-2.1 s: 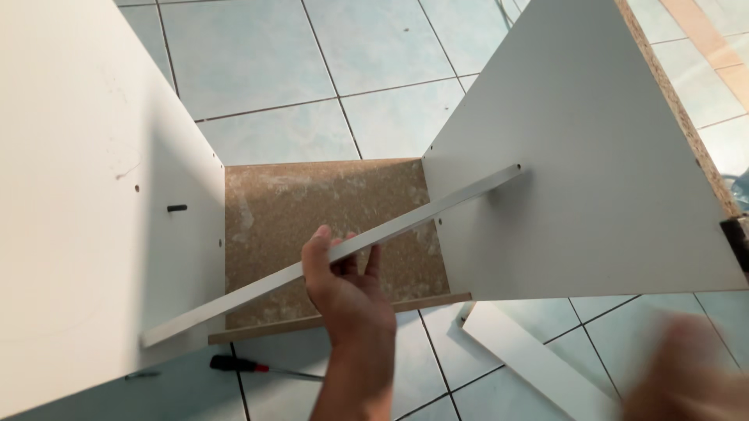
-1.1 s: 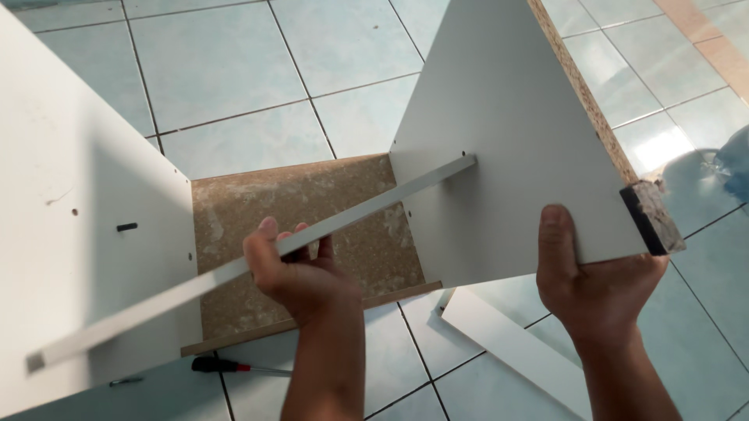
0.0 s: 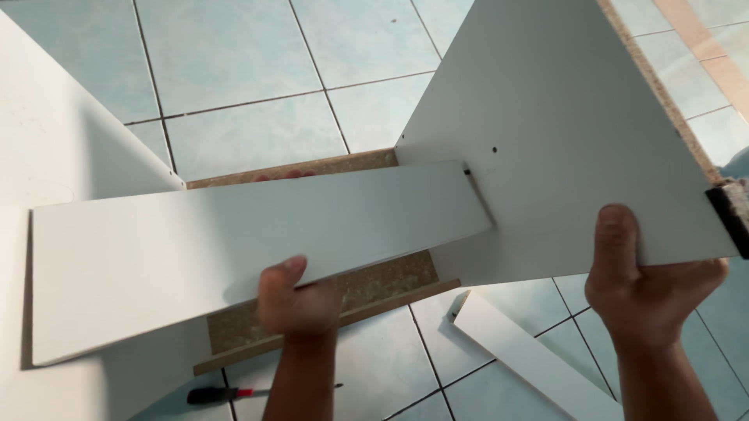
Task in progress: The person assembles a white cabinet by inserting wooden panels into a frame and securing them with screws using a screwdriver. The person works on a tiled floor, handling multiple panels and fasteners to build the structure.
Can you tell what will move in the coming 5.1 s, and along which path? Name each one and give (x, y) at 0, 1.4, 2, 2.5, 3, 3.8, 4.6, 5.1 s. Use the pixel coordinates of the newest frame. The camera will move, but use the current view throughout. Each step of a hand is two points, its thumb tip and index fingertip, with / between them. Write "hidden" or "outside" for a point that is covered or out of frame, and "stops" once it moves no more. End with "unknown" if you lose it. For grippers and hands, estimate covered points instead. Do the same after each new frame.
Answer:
narrow white wooden board: (267, 248) (433, 342) (409, 327) (412, 323) (410, 312) (422, 370) (376, 271) (394, 281)
left hand: (299, 263)/(278, 182) (342, 318)/(384, 273) (329, 303)/(379, 267) (328, 303)/(374, 270) (342, 301)/(352, 282) outside/(286, 379) (175, 415)/(41, 409) (194, 412)/(51, 311)
right hand: (616, 203)/(610, 213) (519, 347)/(496, 316) (434, 390)/(455, 283) (435, 387)/(457, 284) (493, 322)/(480, 286) (507, 345)/(438, 323) (446, 279)/(416, 264) (437, 282)/(416, 255)

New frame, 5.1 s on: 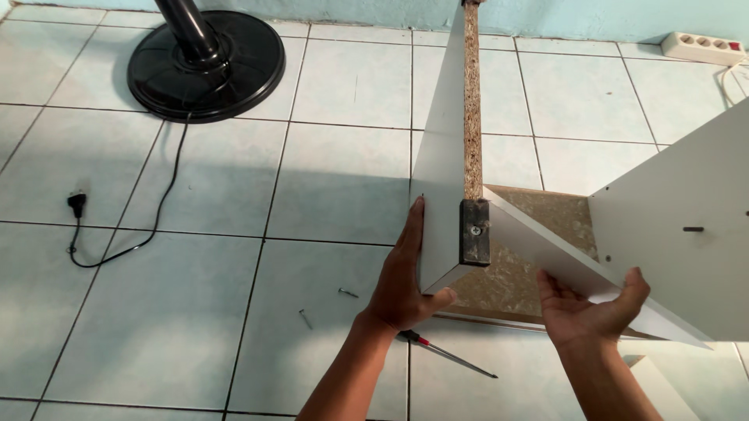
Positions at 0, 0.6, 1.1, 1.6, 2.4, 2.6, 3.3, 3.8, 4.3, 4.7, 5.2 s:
narrow white wooden board: (579, 269) (595, 276) (598, 281) (599, 279) (596, 266) (594, 255) (594, 213) (599, 211) (530, 199) (525, 191) (550, 183)
left hand: (448, 289)/(415, 196) (454, 299)/(414, 199) (448, 305)/(411, 196) (447, 300)/(405, 194) (445, 296)/(405, 193) (444, 296)/(407, 194) (431, 290)/(411, 196) (434, 294)/(413, 198) (401, 280)/(396, 210) (438, 297)/(421, 266) (638, 191)/(643, 165)
right hand: (635, 269)/(599, 257) (638, 268)/(596, 253) (619, 274)/(603, 231) (612, 274)/(601, 235) (627, 252)/(595, 222) (638, 239)/(600, 208) (625, 182)/(606, 179) (596, 175)/(583, 173) (555, 164)/(532, 171) (559, 151)/(534, 177) (576, 231)/(589, 208)

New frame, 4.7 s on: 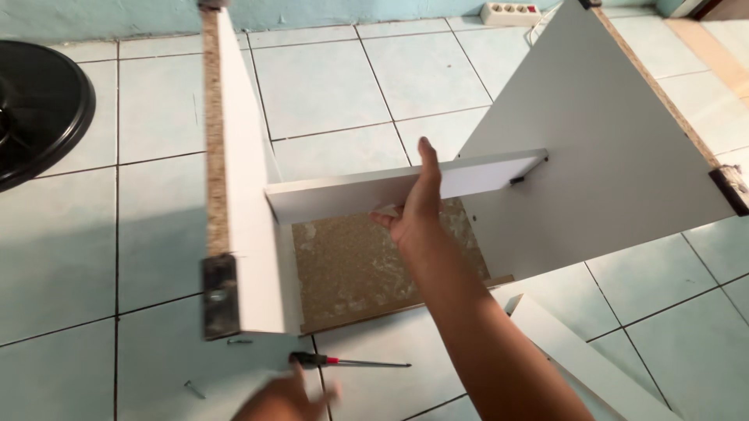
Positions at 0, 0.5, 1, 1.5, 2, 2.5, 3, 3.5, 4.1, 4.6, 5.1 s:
narrow white wooden board: (407, 187) (425, 177) (434, 177) (445, 180) (447, 183) (423, 182) (408, 184) (425, 180) (418, 179) (408, 172) (395, 177)
left hand: (341, 323)/(321, 294) (501, 166)/(500, 142) (510, 168)/(534, 133) (525, 186)/(528, 153) (532, 187)/(518, 164) (524, 178)/(526, 154) (523, 178)/(515, 157) (533, 159)/(530, 143) (530, 156)/(520, 144) (517, 151)/(504, 137) (507, 158)/(500, 140)
right hand: (423, 146)/(415, 169) (456, 219)/(465, 192) (613, 214)/(579, 190) (554, 194)/(526, 178) (557, 205)/(532, 187) (558, 257)/(548, 250) (559, 263)/(555, 259) (570, 247)/(571, 247) (554, 250)/(558, 266) (524, 178)/(509, 172) (510, 169)/(511, 172)

